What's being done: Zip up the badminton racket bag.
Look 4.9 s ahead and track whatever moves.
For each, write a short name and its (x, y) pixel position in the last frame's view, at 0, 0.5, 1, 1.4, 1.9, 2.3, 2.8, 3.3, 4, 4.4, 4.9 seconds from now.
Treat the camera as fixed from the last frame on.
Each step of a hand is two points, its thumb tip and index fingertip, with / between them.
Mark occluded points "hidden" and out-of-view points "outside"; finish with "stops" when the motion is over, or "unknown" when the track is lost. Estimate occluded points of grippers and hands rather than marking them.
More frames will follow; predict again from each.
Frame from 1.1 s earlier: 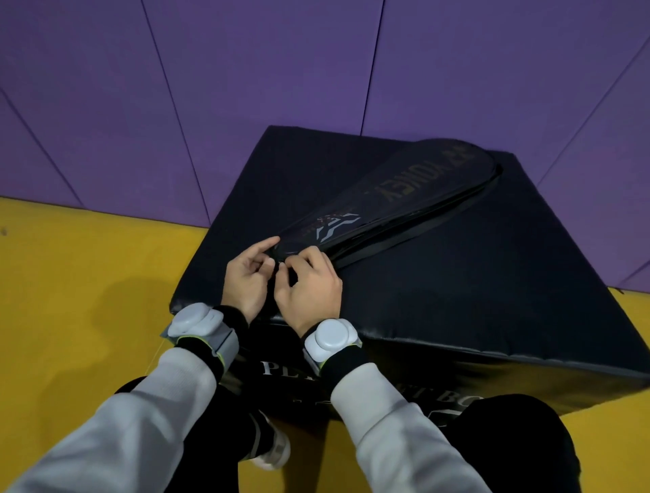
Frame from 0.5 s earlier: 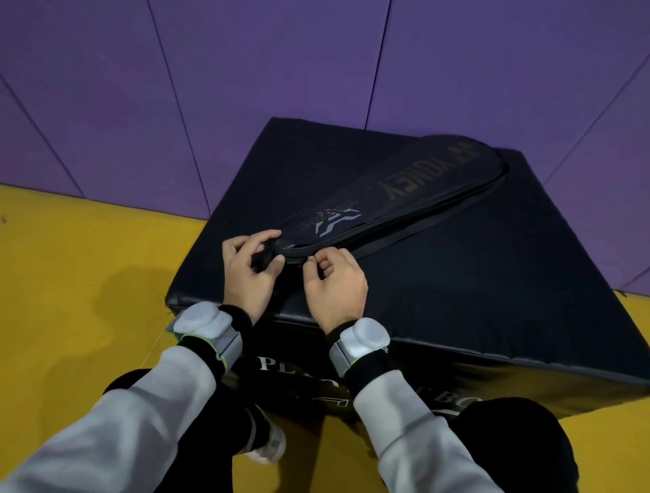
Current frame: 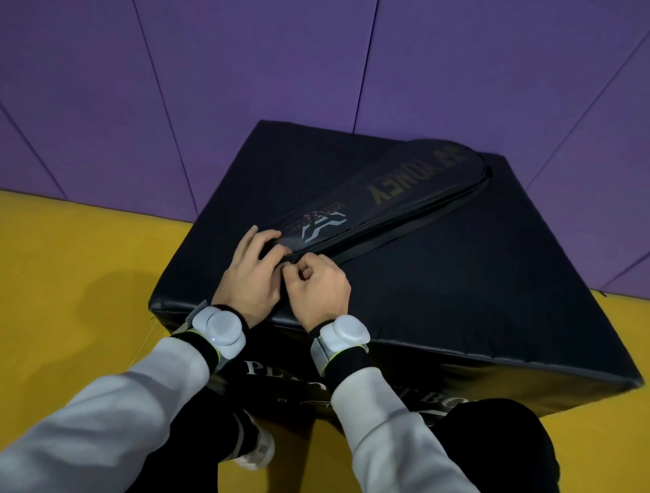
black Yonex badminton racket bag: (381, 202) (379, 205) (368, 225) (366, 225) (363, 227) (348, 232) stops
left hand: (276, 268)/(284, 255) (265, 266)/(264, 261) (219, 264)/(229, 253) (270, 265)/(280, 252) (258, 259)/(267, 253) (227, 252)/(233, 247) (282, 266)/(292, 250) (283, 269)/(303, 254) (356, 266)/(365, 249) (408, 271)/(413, 259) (403, 266)/(406, 262)
right hand: (292, 264)/(299, 279) (295, 263)/(300, 275) (292, 265)/(291, 275) (289, 270)/(294, 284) (296, 268)/(300, 282) (310, 264)/(308, 277) (317, 263)/(319, 274) (359, 267)/(364, 286) (420, 274)/(422, 293) (421, 275)/(421, 289) (459, 281)/(458, 295)

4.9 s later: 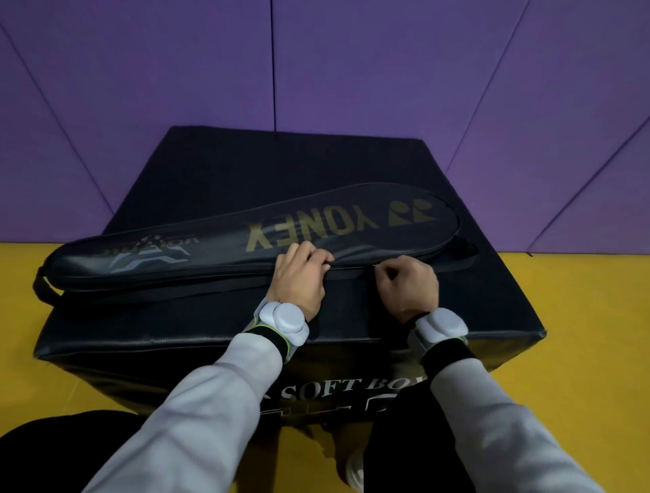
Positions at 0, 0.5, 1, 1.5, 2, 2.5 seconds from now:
left hand: (324, 262)/(328, 257) (325, 263)/(328, 259) (324, 264)/(327, 260) (322, 265)/(326, 261) (318, 276)/(327, 258) (222, 302)/(226, 261)
right hand: (379, 268)/(380, 281) (439, 257)/(437, 272) (443, 254)/(440, 267) (458, 248)/(451, 258) (429, 265)/(444, 244) (347, 286)/(354, 236)

